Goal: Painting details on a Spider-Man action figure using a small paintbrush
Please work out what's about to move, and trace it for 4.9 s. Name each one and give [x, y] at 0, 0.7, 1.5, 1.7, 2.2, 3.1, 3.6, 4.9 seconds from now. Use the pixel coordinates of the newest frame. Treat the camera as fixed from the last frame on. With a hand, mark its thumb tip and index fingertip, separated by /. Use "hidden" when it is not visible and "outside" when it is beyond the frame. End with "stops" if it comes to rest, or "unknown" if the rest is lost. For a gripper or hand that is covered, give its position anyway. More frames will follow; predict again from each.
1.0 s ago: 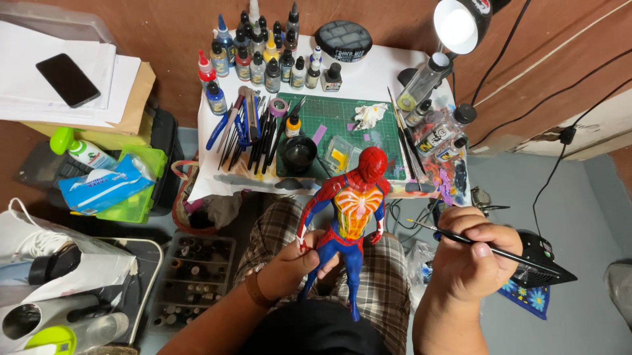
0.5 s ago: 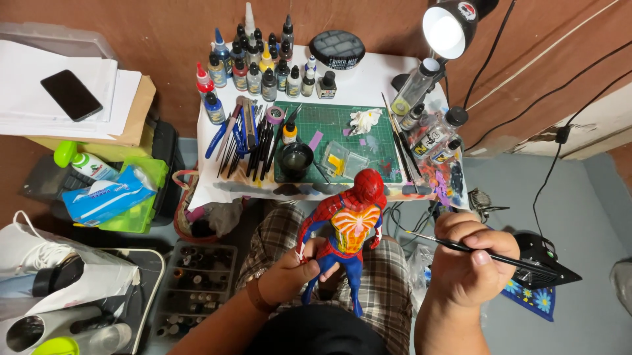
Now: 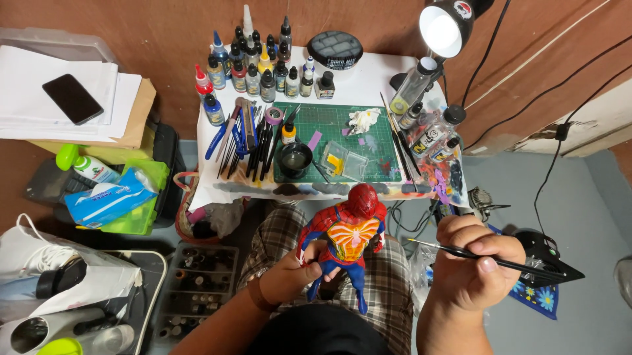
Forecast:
Spider-Man action figure: [347, 248] [352, 252] [353, 247] [356, 250] [294, 215] [310, 148] [314, 144] [363, 229]
small black paintbrush: [486, 259] [485, 263] [472, 265] [468, 273] [414, 163] [365, 136] [364, 137] [477, 262]
left hand: [322, 266]/[340, 263] [325, 267]/[338, 272] [323, 265]/[344, 256] [329, 264]/[345, 261] [273, 244]/[286, 229] [303, 183]/[316, 183] [306, 177]/[319, 180] [327, 251]/[332, 253]
right hand: [481, 261]/[475, 251] [482, 263]/[476, 254] [463, 268]/[464, 255] [453, 271]/[450, 262] [405, 159]/[401, 157] [356, 140]/[356, 146] [354, 141]/[353, 149] [464, 255]/[457, 245]

